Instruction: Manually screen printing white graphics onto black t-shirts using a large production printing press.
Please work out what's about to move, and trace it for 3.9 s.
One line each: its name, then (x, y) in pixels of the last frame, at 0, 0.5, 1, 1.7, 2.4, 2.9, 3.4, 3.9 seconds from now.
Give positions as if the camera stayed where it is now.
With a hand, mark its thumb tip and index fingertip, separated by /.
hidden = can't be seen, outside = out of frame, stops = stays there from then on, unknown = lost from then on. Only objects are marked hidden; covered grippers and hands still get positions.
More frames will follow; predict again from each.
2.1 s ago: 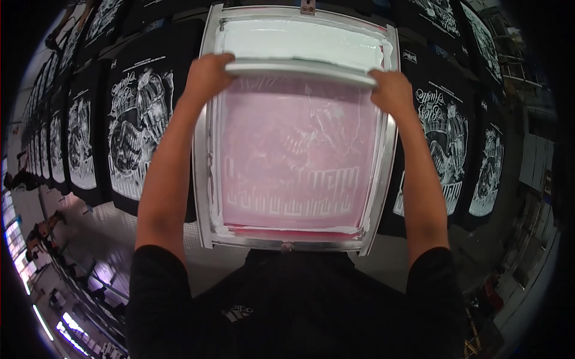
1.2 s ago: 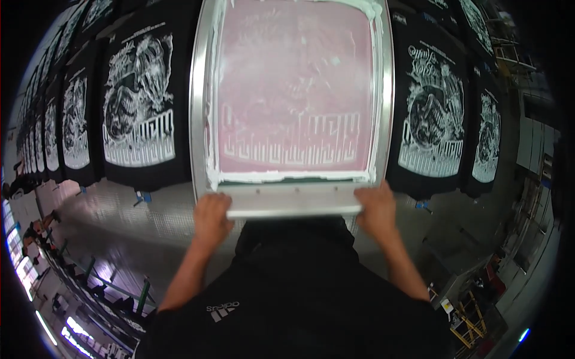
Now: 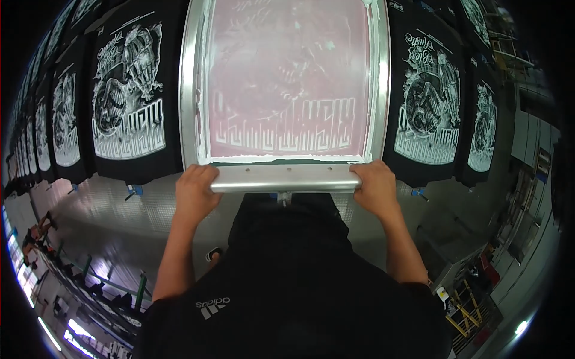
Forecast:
aluminum-handled squeegee: (286, 178) (289, 55) outside outside (282, 184) (288, 147) (379, 164) (425, 155)
aluminum-framed pink printing screen: (286, 72) (286, 72) (286, 72) (286, 79) (286, 63) (281, 68) (371, 82) (417, 94)
left hand: (214, 190)/(214, 176) (211, 69)/(214, 50) outside (290, 206)/(281, 212) (288, 196)/(275, 190) (171, 143)/(171, 140) (270, 146)/(264, 138) (369, 143)/(354, 134)
right hand: (361, 186)/(353, 171) (368, 77)/(361, 65) outside outside (325, 194)/(318, 182) (367, 160)/(369, 146) (438, 180)/(440, 169) (464, 170)/(465, 160)

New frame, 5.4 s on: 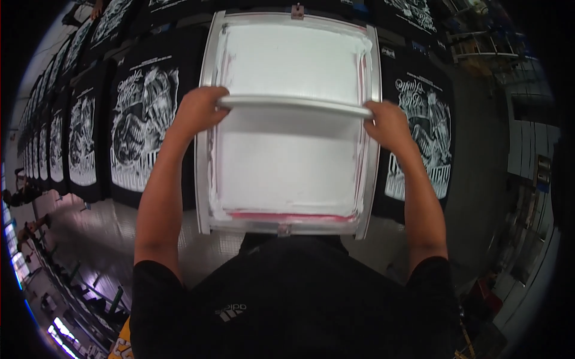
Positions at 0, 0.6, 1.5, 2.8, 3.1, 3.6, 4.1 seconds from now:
aluminum-handled squeegee: (296, 102) (289, 160) (292, 110) (289, 134) (294, 28) (287, 222) (288, 169)
left hand: (226, 106)/(225, 94) (219, 168)/(218, 153) (223, 119)/(227, 103) (221, 142)/(225, 128) (243, 36)/(236, 25) (224, 227)/(225, 218) (222, 177)/(227, 166)
right hand: (371, 120)/(369, 112) (364, 169)/(359, 157) (361, 125)/(355, 113) (359, 147)/(352, 134) (359, 46)/(352, 33) (354, 226)/(348, 214) (358, 185)/(351, 168)

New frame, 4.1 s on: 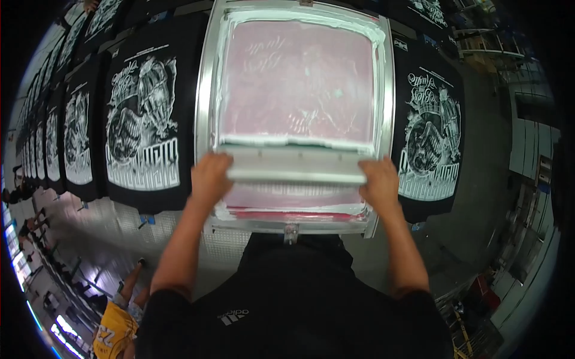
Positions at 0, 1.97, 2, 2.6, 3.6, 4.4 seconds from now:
aluminum-handled squeegee: (296, 166) (290, 226) (291, 225) (292, 182) (424, 189) (419, 199)
aluminum-framed pink printing screen: (296, 108) (296, 109) (295, 108) (299, 106) (422, 132) (429, 140)
left hand: (225, 174)/(229, 163) (295, 231)/(287, 234) (294, 231)/(285, 235) (185, 173)/(186, 167) (358, 184)/(345, 179) (392, 202)/(382, 188)
right hand: (368, 184)/(362, 165) (324, 235)/(317, 225) (324, 234)/(318, 223) (361, 192)/(362, 181) (463, 197)/(463, 187) (460, 207)/(461, 197)

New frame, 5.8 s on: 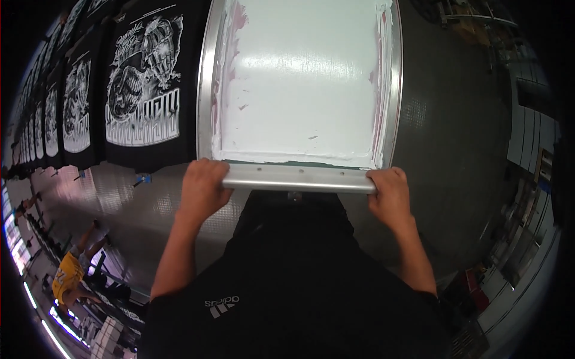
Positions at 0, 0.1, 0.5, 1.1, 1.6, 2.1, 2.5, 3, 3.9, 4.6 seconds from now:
aluminum-handled squeegee: (299, 177) (299, 178) (302, 141) outside (298, 172) (305, 43) outside (302, 171) outside outside
left hand: (227, 185)/(227, 171) (230, 185)/(230, 172) (228, 153)/(233, 134) outside (229, 185)/(231, 169) (232, 52)/(237, 35) outside (230, 184)/(233, 170) outside (299, 204)/(293, 210)
right hand: (373, 190)/(370, 174) (370, 191)/(367, 175) (372, 164)/(368, 144) (378, 2)/outside (371, 183)/(365, 169) (382, 69)/(374, 53) (384, 12)/(375, 2) (373, 187)/(367, 171) outside outside

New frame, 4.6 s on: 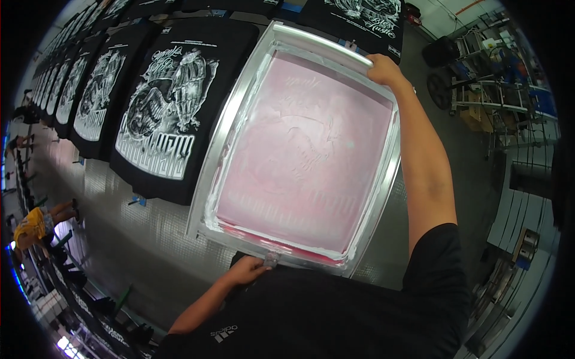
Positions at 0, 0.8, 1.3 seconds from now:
aluminum-handled squeegee: (323, 48) (275, 248) (286, 222)
aluminum-framed pink printing screen: (301, 153) (308, 143) (306, 139)
left hand: (270, 269)/(264, 272) (271, 259)/(260, 255) (176, 182)/(178, 181)
right hand: (372, 74)/(364, 61) (304, 268)/(300, 255) (343, 247)/(349, 236)

